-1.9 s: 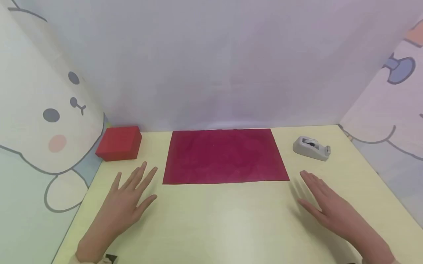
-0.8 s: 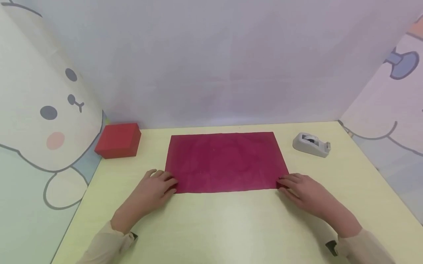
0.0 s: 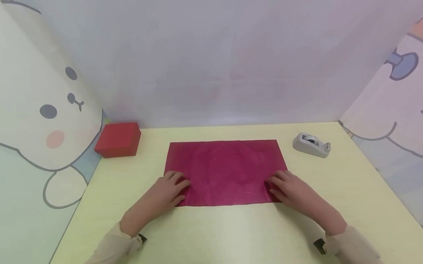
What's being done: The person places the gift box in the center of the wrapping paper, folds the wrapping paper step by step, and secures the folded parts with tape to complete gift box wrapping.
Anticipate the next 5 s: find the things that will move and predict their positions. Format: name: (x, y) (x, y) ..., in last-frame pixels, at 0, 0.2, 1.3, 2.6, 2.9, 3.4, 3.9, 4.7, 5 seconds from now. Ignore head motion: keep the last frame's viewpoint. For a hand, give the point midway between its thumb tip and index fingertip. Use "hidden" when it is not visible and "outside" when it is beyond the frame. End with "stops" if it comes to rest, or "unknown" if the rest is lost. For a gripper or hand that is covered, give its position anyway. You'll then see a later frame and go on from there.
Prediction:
magenta wrapping paper sheet: (226, 172) (226, 172) (228, 181) stops
left hand: (187, 193) (192, 192) (206, 203) (216, 182) (206, 179) (186, 167) (143, 148) (97, 141) (96, 142)
right hand: (271, 189) (266, 188) (228, 177) (242, 188) stops

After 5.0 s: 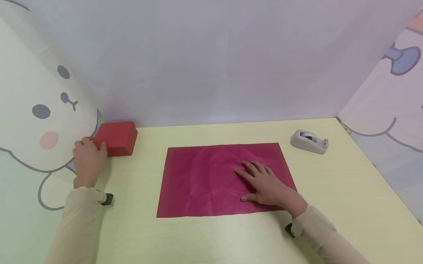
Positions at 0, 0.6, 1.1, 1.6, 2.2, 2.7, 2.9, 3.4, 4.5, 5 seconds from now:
red square gift box: (114, 139) (115, 138) (115, 138) (122, 141) (133, 144) (159, 151) (174, 159) (200, 169) (214, 170) (214, 170)
left hand: (91, 142) (91, 144) (93, 143) (103, 144) (113, 148) (140, 152) (155, 155) (184, 160) (195, 154) (192, 165)

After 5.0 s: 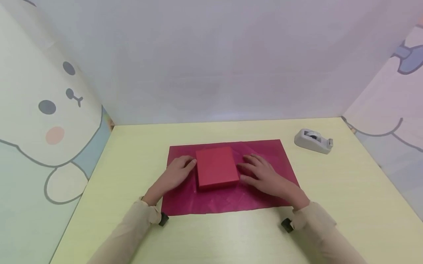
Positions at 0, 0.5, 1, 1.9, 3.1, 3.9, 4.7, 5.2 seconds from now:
red square gift box: (217, 168) (218, 167) (229, 167) stops
left hand: (195, 162) (197, 162) (200, 177) (200, 177) (210, 180) (210, 181) (222, 167) (222, 167)
right hand: (240, 173) (234, 161) (245, 160) (247, 160) (249, 162) (248, 167) (252, 166) (279, 165)

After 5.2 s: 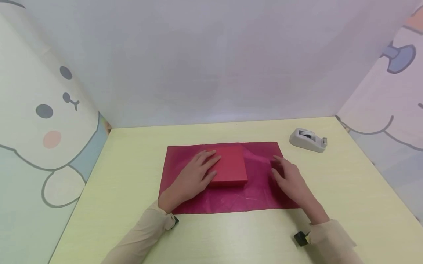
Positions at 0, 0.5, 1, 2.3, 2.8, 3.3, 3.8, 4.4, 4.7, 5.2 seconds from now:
magenta wrapping paper sheet: (226, 177) (226, 177) (228, 176) (228, 175) (224, 175) (221, 176) (220, 176) (218, 177) (214, 177) (212, 177)
right hand: (274, 165) (286, 165) (287, 164) (278, 158) (258, 154) (252, 154) (250, 155) (244, 156) (235, 159) (225, 161)

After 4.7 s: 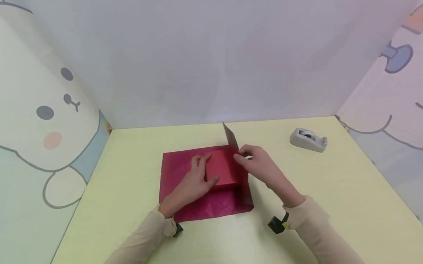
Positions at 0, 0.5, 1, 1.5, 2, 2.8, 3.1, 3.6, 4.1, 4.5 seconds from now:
left hand: (214, 168) (213, 168) (213, 164) (218, 165) (218, 165) (218, 166) (218, 166) (209, 163) (168, 173) (169, 174)
right hand: (236, 159) (226, 161) (230, 159) (242, 156) (244, 168) (242, 158) (240, 158) (237, 160) stops

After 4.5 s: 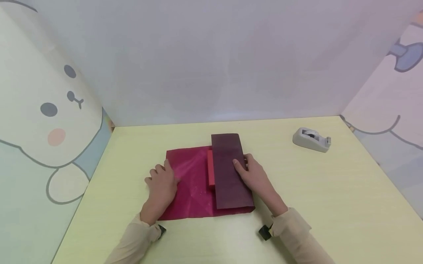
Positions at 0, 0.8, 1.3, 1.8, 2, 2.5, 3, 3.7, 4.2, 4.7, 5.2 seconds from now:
magenta wrapping paper sheet: (213, 177) (212, 177) (213, 175) (223, 174) (226, 174) (228, 172) (228, 173) stops
left hand: (169, 172) (166, 166) (176, 151) (201, 144) (210, 144) (228, 147) (232, 149) (229, 153) (232, 155) (217, 149) (210, 159)

